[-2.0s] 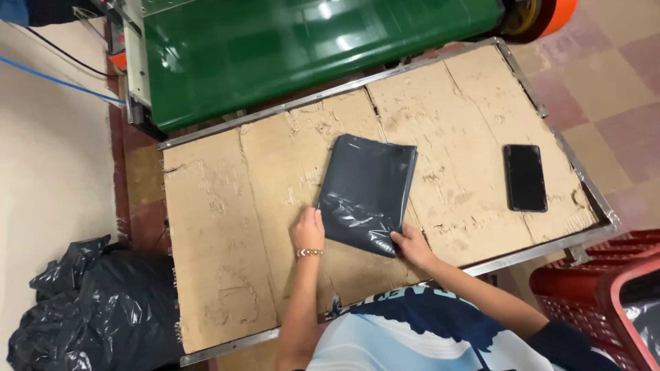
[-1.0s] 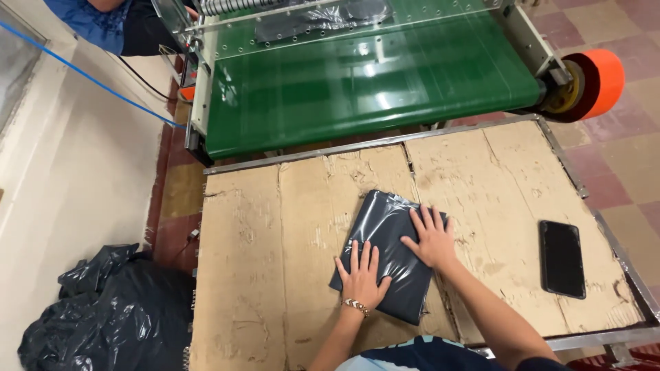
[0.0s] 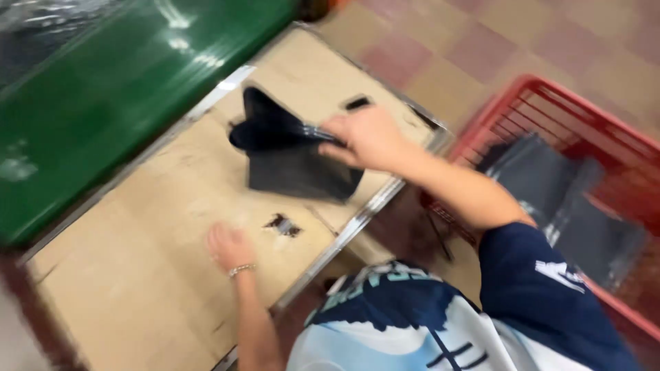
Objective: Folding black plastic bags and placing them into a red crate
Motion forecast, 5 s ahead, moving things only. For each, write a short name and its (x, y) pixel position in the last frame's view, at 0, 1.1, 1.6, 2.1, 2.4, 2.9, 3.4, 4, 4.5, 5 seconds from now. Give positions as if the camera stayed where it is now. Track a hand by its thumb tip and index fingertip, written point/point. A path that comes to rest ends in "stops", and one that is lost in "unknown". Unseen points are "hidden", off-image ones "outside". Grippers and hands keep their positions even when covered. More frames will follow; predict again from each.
black plastic bag: (294, 153) (537, 196) hidden hidden hidden hidden hidden hidden hidden hidden
left hand: (235, 230)/(220, 221) (272, 254)/(255, 245) (279, 256)/(260, 249) (277, 255)/(257, 246) (270, 262)/(260, 251) (229, 243)/(232, 242) (190, 253)/(192, 254) (191, 245)/(193, 246) (167, 173)/(174, 174) (140, 150)/(154, 146)
right hand: (322, 150)/(325, 135) (554, 163)/(579, 131) unknown

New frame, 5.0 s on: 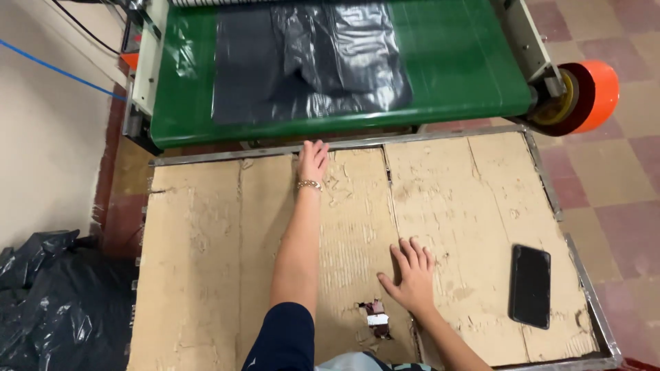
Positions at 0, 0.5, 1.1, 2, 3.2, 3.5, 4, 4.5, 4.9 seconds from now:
black plastic bag: (309, 62) (296, 221) (281, 349) (291, 344) outside (318, 306) (311, 292) (316, 353) (324, 370)
left hand: (306, 142)/(314, 139) (296, 233)/(304, 229) outside (217, 348)/(213, 351) outside (171, 251)/(170, 226) (211, 309)/(206, 312) outside (338, 358)/(336, 327)
right hand: (380, 275)/(392, 247) (431, 226)/(411, 219) (436, 277)/(447, 270) (436, 291)/(441, 291) unknown

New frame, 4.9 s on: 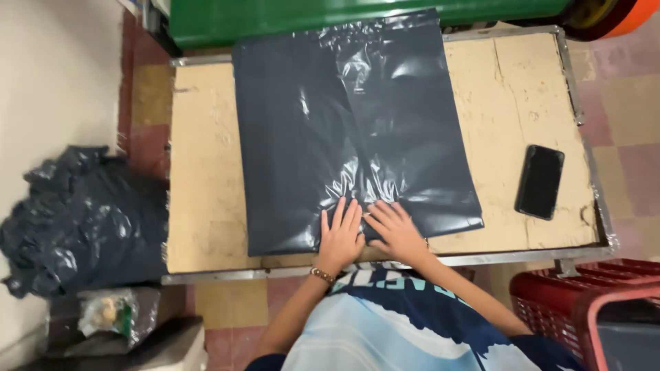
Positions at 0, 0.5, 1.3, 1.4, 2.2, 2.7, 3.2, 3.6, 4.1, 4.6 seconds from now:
black plastic bag: (353, 139) (352, 142) (354, 142) (353, 138) (355, 168) (353, 162) (358, 179) (351, 151) (355, 180) (354, 183)
left hand: (354, 233)/(353, 207) (340, 167)/(332, 139) (315, 103)/(307, 85) (324, 103)/(319, 87) (255, 137)/(249, 117) (319, 118)/(310, 93) (252, 113)/(249, 109) (230, 110)/(225, 109) (258, 226)/(257, 221) (349, 213)/(341, 185)
right hand: (371, 240)/(367, 213) (361, 179)/(363, 151) (413, 47)/(438, 30) (416, 46)/(435, 30) (441, 111)/(435, 106) (365, 111)/(368, 86) (422, 93)/(426, 86) (462, 79)/(459, 74) (463, 202)/(458, 193) (359, 210)/(358, 182)

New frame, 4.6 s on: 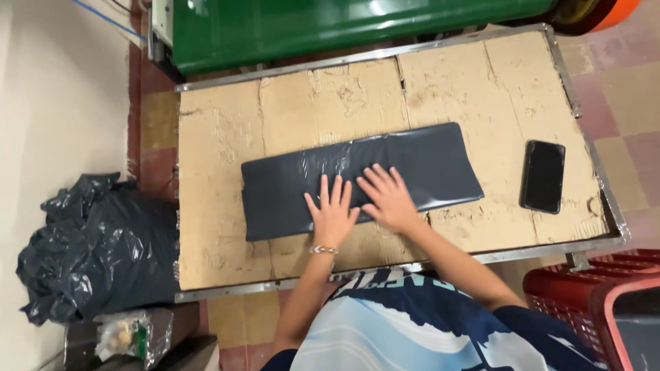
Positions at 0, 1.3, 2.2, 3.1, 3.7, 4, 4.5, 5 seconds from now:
black plastic bag: (359, 180) (356, 176) (402, 176) (404, 173) (396, 175) (396, 174) (416, 189) outside
left hand: (355, 210)/(346, 184) (297, 214)/(277, 193) (339, 175)/(338, 183) (382, 204)/(382, 177) (389, 213)/(378, 173) (389, 207)/(379, 170) (368, 183)/(364, 170) outside
right hand: (365, 206)/(362, 179) (407, 148)/(426, 122) (414, 216)/(407, 212) (375, 232)/(388, 196) (412, 165)/(431, 133) (421, 153)/(445, 136) (477, 198)/(481, 177) outside

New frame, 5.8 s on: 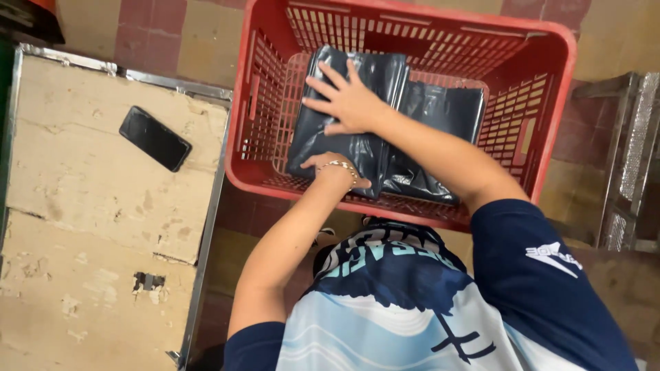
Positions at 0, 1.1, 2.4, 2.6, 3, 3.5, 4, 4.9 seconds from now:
black plastic bag: (345, 118) (343, 120) hidden hidden hidden (198, 211) (198, 211) hidden
left hand: (373, 185)/(336, 169) (388, 178)/(388, 161) outside (9, 306)/(27, 291) outside/(8, 292) outside unknown
right hand: (327, 131)/(305, 96) (329, 132)/(306, 97) (115, 250)/(100, 235) (117, 251)/(97, 236) (121, 248)/(103, 231) (120, 232)/(100, 219) (147, 276)/(143, 275) (127, 215)/(135, 206)

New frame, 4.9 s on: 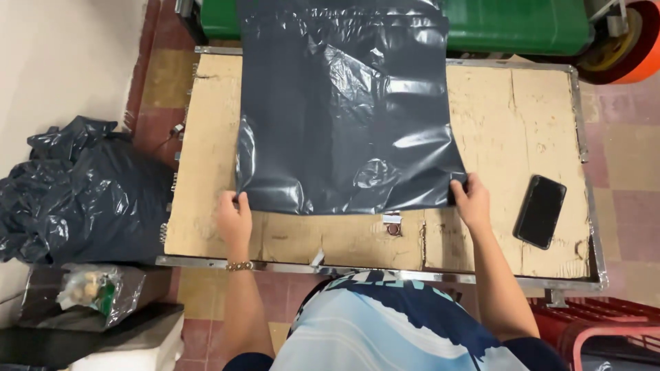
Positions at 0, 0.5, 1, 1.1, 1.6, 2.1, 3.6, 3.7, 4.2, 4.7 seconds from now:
black plastic bag: (349, 113) (354, 133) (351, 148) (351, 150) (353, 156) (352, 146) (358, 120) (356, 126) (353, 137) (357, 135)
left hand: (241, 192)/(236, 196) (241, 223)/(239, 226) (237, 236)/(229, 231) (241, 236)/(231, 228) (335, 236)/(320, 204) (348, 188)/(342, 158) (311, 113)/(303, 88) (301, 117)/(290, 101) (241, 127)/(238, 109) (318, 115)/(308, 89)
right hand: (454, 181)/(459, 184) (454, 223)/(457, 221) (459, 236)/(464, 233) (463, 237)/(469, 231) (366, 247)/(368, 213) (348, 196)/(352, 165) (443, 91)/(446, 86) (442, 109)/(444, 104) (446, 140)/(437, 131) (382, 121)/(390, 89)

